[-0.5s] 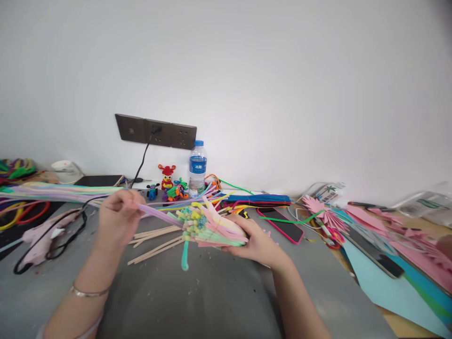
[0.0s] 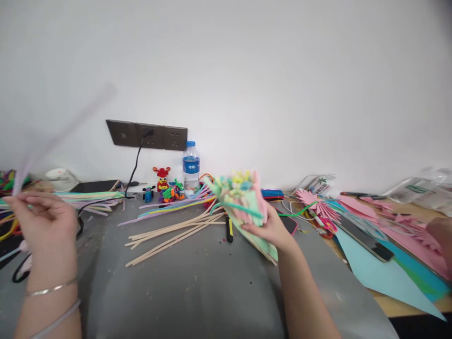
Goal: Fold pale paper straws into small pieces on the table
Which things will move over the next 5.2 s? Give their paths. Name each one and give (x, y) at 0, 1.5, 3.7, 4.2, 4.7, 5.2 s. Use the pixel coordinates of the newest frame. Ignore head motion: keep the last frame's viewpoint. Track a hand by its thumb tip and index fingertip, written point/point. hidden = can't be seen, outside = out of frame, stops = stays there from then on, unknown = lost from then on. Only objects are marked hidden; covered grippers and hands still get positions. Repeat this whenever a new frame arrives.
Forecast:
bundle of pastel pipe cleaners: (246, 207) (251, 184) stops
lilac pipe cleaners: (60, 135) (177, 207) stops
left hand: (17, 178)/(35, 201) (161, 214)/(163, 206) unknown
right hand: (240, 224)/(241, 202) (236, 184)/(230, 175) (183, 284)/(200, 286) (169, 277)/(184, 277) (185, 233)/(177, 226) (192, 228)/(187, 228)

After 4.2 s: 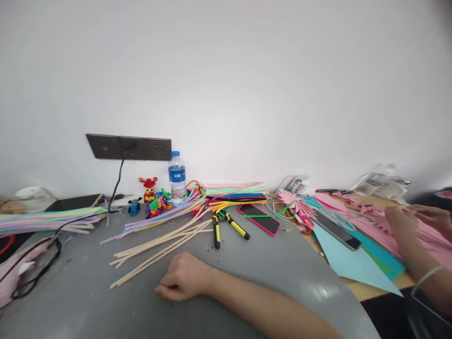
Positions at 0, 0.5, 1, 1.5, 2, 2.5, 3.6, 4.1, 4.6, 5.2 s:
bunch of beige pipe cleaners: (161, 247) (162, 248) (170, 243) (170, 233) (171, 237) (179, 235) (190, 228) stops
single beige pipe cleaner: hidden hidden hidden hidden hidden hidden (182, 200) (171, 204) (181, 206) (174, 201)
right hand: (156, 293)/(173, 291) (172, 245)/(163, 238) (180, 238)/(174, 239) (186, 235)/(190, 238) (200, 226)/(196, 223) (191, 227)/(189, 228) (188, 199)/(192, 206) (178, 206)/(176, 202) unknown

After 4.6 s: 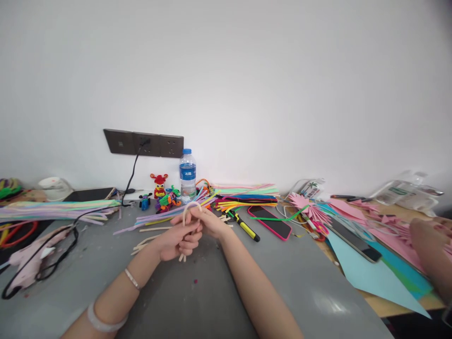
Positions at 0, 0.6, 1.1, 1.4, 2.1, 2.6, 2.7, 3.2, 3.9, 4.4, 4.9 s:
single beige pipe cleaner: (192, 203) (185, 198) (186, 198) (186, 198) (198, 195) (196, 202) (199, 202) (210, 192) (205, 192) (193, 179) (199, 180)
left hand: (203, 222)/(195, 233) (197, 214)/(191, 226) (199, 217)/(193, 228) (197, 216)/(192, 226) (193, 210)/(202, 216) (203, 223)/(196, 238) (203, 222)/(199, 237) (206, 234)/(209, 235) (209, 238)/(206, 245) (197, 218)/(197, 222) (196, 217)/(193, 223)

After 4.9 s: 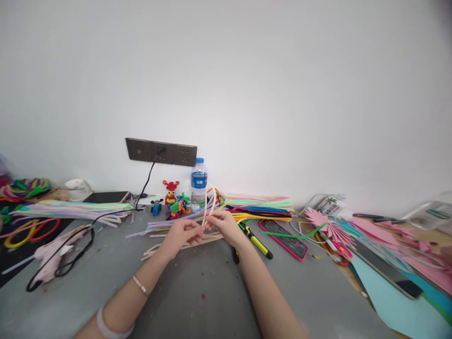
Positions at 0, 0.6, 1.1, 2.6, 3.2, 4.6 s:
single beige pipe cleaner: (211, 188) (207, 187) (233, 198) (217, 191) (227, 206) (216, 193)
left hand: (206, 226)/(203, 231) (209, 230)/(206, 235) (212, 235)/(209, 240) (207, 223)/(208, 229) (213, 238)/(208, 246) (210, 233)/(214, 241)
right hand: (204, 218)/(202, 217) (203, 222)/(202, 221) (209, 226)/(210, 228) (203, 220)/(202, 223) (227, 205)/(225, 208) (209, 219)/(208, 223)

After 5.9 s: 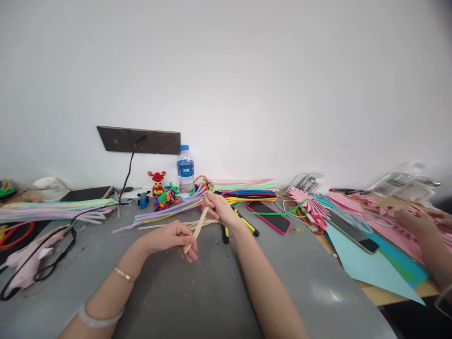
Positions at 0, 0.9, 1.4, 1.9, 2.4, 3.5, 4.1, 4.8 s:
single beige pipe cleaner: (208, 200) (202, 198) (203, 194) (202, 195) (209, 199) (210, 207) (210, 196) (187, 184)
yellow and black pliers: (237, 217) (237, 217) (237, 217) (237, 217) (237, 217) (242, 220) (243, 256) (198, 228)
left hand: (199, 240)/(195, 254) (197, 223)/(202, 232) (199, 224)/(204, 237) (194, 215)/(188, 228) (196, 215)/(193, 231) (204, 226)/(201, 235) (201, 216)/(203, 216) (179, 204)/(180, 207)
right hand: (208, 191)/(213, 207) (191, 212)/(189, 223) (196, 207)/(190, 218) (194, 203)/(192, 212) (207, 199)/(203, 207) (243, 239)/(249, 218) (257, 285)/(233, 266) (216, 238)/(198, 243)

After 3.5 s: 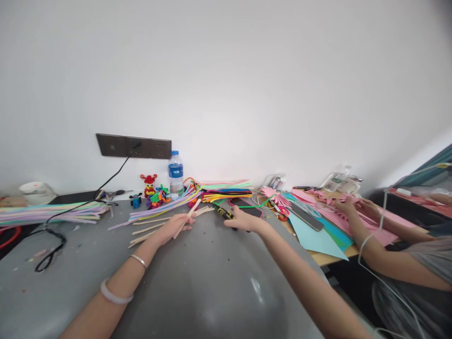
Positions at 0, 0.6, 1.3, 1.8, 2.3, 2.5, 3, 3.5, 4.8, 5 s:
single beige pipe cleaner: (198, 201) (198, 192) (178, 183) (179, 184) (181, 184) (181, 181) (177, 180) (198, 192) (183, 200) (184, 187)
yellow and black pliers: (225, 210) (223, 227) (191, 210) (195, 203) (198, 201) (211, 212) (238, 222) (229, 204) stops
left hand: (194, 216)/(191, 225) (191, 208)/(192, 210) (172, 199)/(172, 203) (174, 202)/(173, 204) (174, 202)/(174, 204) (173, 201)/(174, 205) (170, 200)/(174, 205) (181, 209)/(184, 210) (155, 198)/(157, 197) (156, 198)/(158, 198)
right hand: (226, 225)/(230, 210) (234, 248)/(217, 240) (204, 221)/(190, 228) (208, 217)/(191, 223) (206, 216)/(191, 221) (217, 232)/(205, 220) (239, 231)/(244, 215) (180, 205)/(179, 207) (194, 199)/(189, 204) (205, 189)/(196, 189)

